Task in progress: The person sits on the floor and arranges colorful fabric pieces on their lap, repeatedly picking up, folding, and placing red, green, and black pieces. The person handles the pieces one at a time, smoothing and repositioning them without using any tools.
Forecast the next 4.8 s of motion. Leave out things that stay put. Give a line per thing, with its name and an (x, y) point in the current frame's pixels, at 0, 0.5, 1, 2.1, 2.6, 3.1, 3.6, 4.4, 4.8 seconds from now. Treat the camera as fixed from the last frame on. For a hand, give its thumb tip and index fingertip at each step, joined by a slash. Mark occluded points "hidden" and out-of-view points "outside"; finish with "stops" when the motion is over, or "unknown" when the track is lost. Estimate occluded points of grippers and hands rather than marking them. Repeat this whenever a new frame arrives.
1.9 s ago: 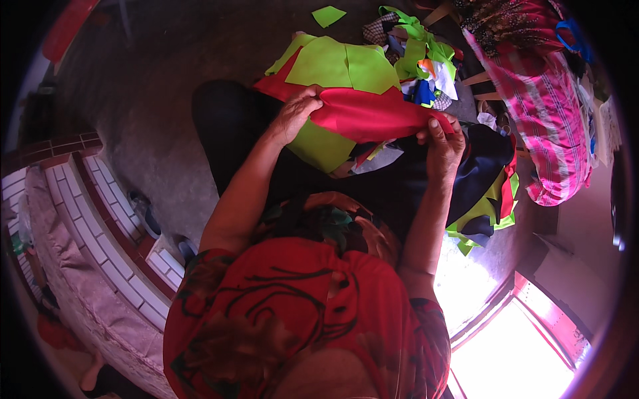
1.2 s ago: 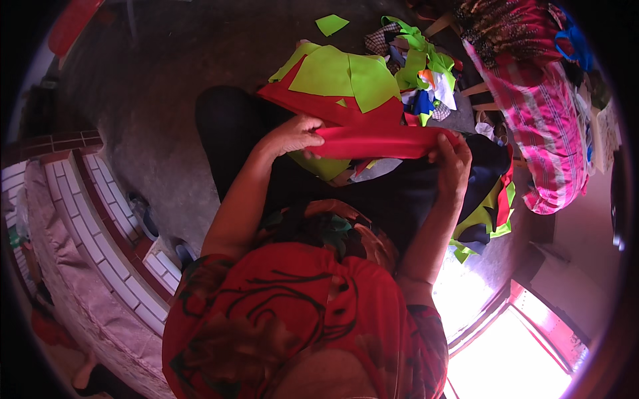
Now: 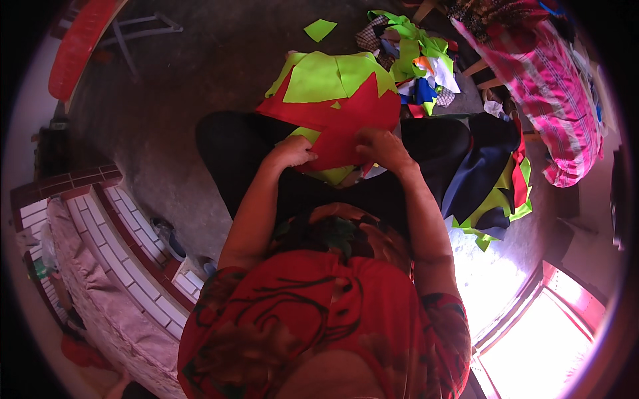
long red fabric piece: (349, 128) (350, 131) (350, 126) (343, 154) stops
dark navy fabric strip: (481, 165) (481, 165) (481, 165) (488, 148) (480, 161) (351, 142) (328, 144) (324, 148) (321, 135)
left hand: (316, 159)/(306, 157) (312, 165)/(302, 162) (304, 156)/(287, 149) (327, 149)/(325, 142) (328, 148)/(325, 142) (322, 119)/(338, 139) (340, 135)/(339, 134) (319, 146)/(320, 105) (292, 114)/(277, 76)
right hand: (360, 148)/(361, 138) (367, 141)/(367, 134) (354, 143)/(358, 140) (458, 155)/(473, 156) (485, 164)/(485, 164) (366, 140)/(367, 132) (335, 176)/(327, 168) (336, 187)/(326, 167) (388, 156)/(385, 141)

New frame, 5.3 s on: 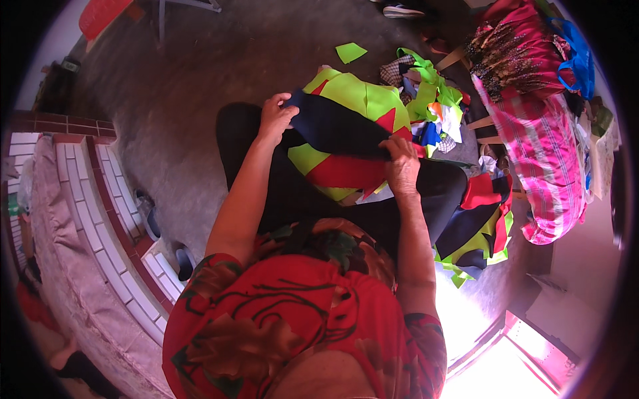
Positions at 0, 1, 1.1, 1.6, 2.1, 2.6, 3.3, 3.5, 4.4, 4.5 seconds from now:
dark navy fabric strip: (337, 128) (355, 132) (356, 135) (361, 132) (356, 133) (359, 133) (374, 139) (374, 139) (346, 132) (346, 132)
left hand: (298, 108)/(289, 93) (302, 127)/(297, 112) (301, 127)/(297, 112) (302, 128)/(297, 112) (302, 128)/(296, 113) (303, 127)/(296, 112) (301, 125)/(295, 110) (299, 125)/(294, 110) (301, 116)/(295, 105) (301, 113)/(296, 103)
right hand: (394, 158)/(386, 145) (413, 154)/(411, 154) (416, 156)/(415, 155) (397, 138)/(402, 138) (388, 150)/(394, 148) (400, 141)/(405, 139) (378, 145)/(389, 137) (376, 150)/(387, 136) (465, 199)/(469, 199) (476, 199)/(477, 201)

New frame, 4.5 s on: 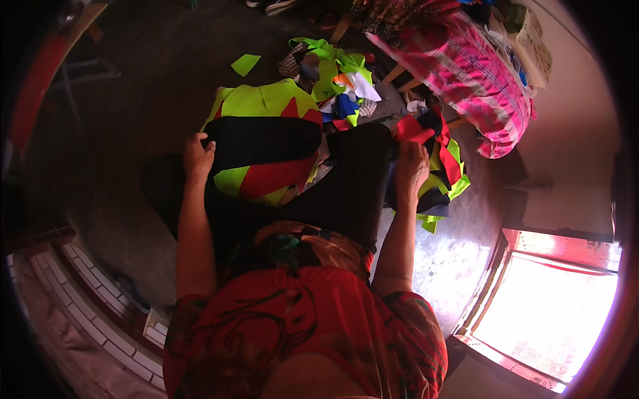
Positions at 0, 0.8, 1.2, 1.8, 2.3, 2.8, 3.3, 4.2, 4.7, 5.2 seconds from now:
short red fabric piece: (411, 132) (251, 154) (247, 164) (237, 178) (241, 177) (242, 177) (240, 177) (244, 180) stops
angular red fabric piece: (449, 163) hidden hidden hidden hidden hidden hidden (443, 143) (457, 157) (365, 130)
left hand: (212, 142)/(205, 135) (230, 139)/(248, 143) (231, 163)/(229, 152) (212, 168)/(213, 160) (220, 171)/(208, 161) (211, 178)/(203, 163) (221, 170)/(214, 166) (240, 164)/(239, 155) stops
right hand: (405, 143)/(408, 145) (274, 130)/(264, 134) (274, 146)/(269, 152) (261, 161)/(261, 168) (263, 161)/(262, 167) (268, 158)/(271, 150) (259, 165)/(257, 157) (436, 146)/(450, 140) (461, 150)/(457, 152) (388, 118)/(374, 112)

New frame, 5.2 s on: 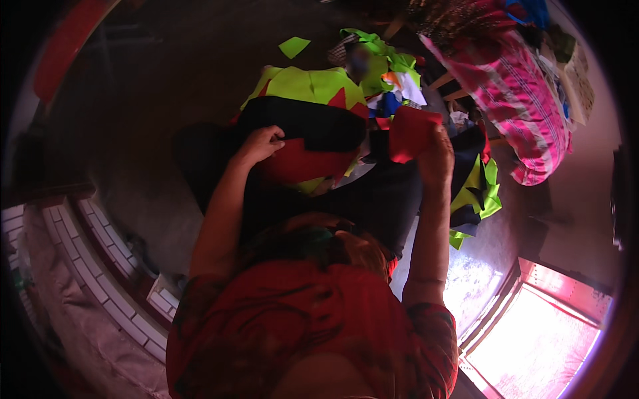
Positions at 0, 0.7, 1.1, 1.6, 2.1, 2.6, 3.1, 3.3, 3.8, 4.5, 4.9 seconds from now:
angular red fabric piece: (412, 134) (304, 163) (302, 162) (303, 161) (303, 159) (307, 154) (314, 163) stops
wide dark navy fabric piece: (465, 158) (465, 158) (465, 158) (465, 158) (465, 158) (465, 158) (465, 158) (451, 168) (454, 167) (383, 149) (351, 173)
left hand: (283, 144)/(282, 137) (285, 143)/(284, 137) (284, 143)/(282, 137) (284, 143)/(282, 137) (281, 142)/(280, 135) (276, 142)/(276, 135) (278, 143)/(278, 137) (280, 143)/(279, 137) (280, 143)/(279, 137) (280, 140)/(281, 133) (334, 180)/(348, 148)
right hand: (438, 125)/(425, 117) (323, 150)/(316, 150) (316, 160)/(315, 153) (309, 162)/(312, 142) (313, 144)/(309, 133) (309, 147)/(309, 133) (464, 166)/(473, 163) (461, 174)/(475, 177) (462, 168)/(470, 169) (363, 172)/(368, 167) (347, 190)/(351, 178)

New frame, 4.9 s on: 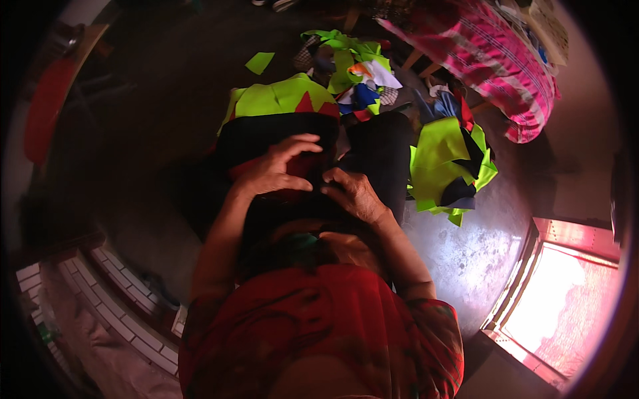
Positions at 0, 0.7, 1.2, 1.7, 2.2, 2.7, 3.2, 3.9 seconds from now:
wide dark navy fabric piece: (324, 175) (279, 148) (276, 84) (278, 107) (281, 112) (281, 113) (284, 109) (284, 109)
left hand: (310, 185)/(317, 150) (264, 158)/(262, 147) (231, 94)/(228, 88) (237, 116)/(240, 117) (233, 136)/(237, 132) (240, 137)/(244, 120) (243, 140)/(245, 118) (243, 142)/(244, 118)
right hand: (328, 191)/(328, 179) (321, 150)/(319, 139) (342, 69)/(337, 59) (337, 113)/(333, 112) (353, 112)/(352, 110) (310, 136)/(313, 107) (318, 127)/(319, 100) (448, 167)/(450, 144)

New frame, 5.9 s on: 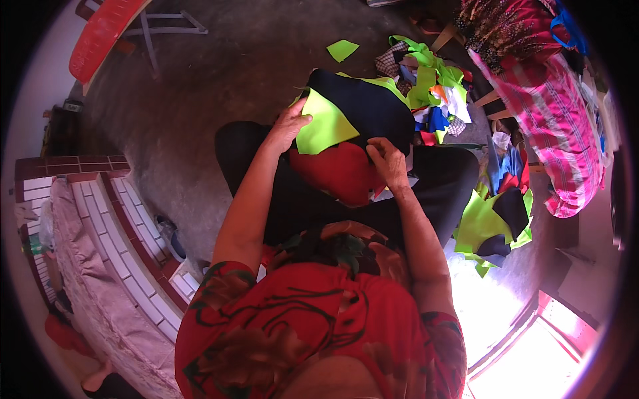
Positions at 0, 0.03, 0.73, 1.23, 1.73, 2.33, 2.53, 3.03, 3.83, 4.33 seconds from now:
neon green fabric piece: (323, 124) (320, 123) (315, 127) (311, 129) (319, 130) (310, 127) stops
pointed neon green fabric piece: (479, 219) (479, 219) (479, 219) (479, 219) (479, 219) (479, 219) (479, 219) (479, 219) (520, 187) (412, 169)
left hand: (314, 120)/(316, 103) (311, 120)/(312, 101) (298, 131)/(297, 104) (300, 132)/(293, 107) (309, 131)/(312, 110) (309, 136)/(318, 117) (307, 133)/(314, 113) (309, 126)/(313, 109) (310, 129)/(312, 112) (352, 151)/(353, 126)
right hand: (369, 148)/(371, 142) (369, 148)/(371, 142) (372, 150)/(373, 142) (371, 150)/(372, 142) (369, 150)/(370, 142) (432, 159)/(437, 146) (503, 194)/(510, 187) (497, 233)/(507, 224) (522, 206)/(527, 207) (423, 170)/(424, 160)

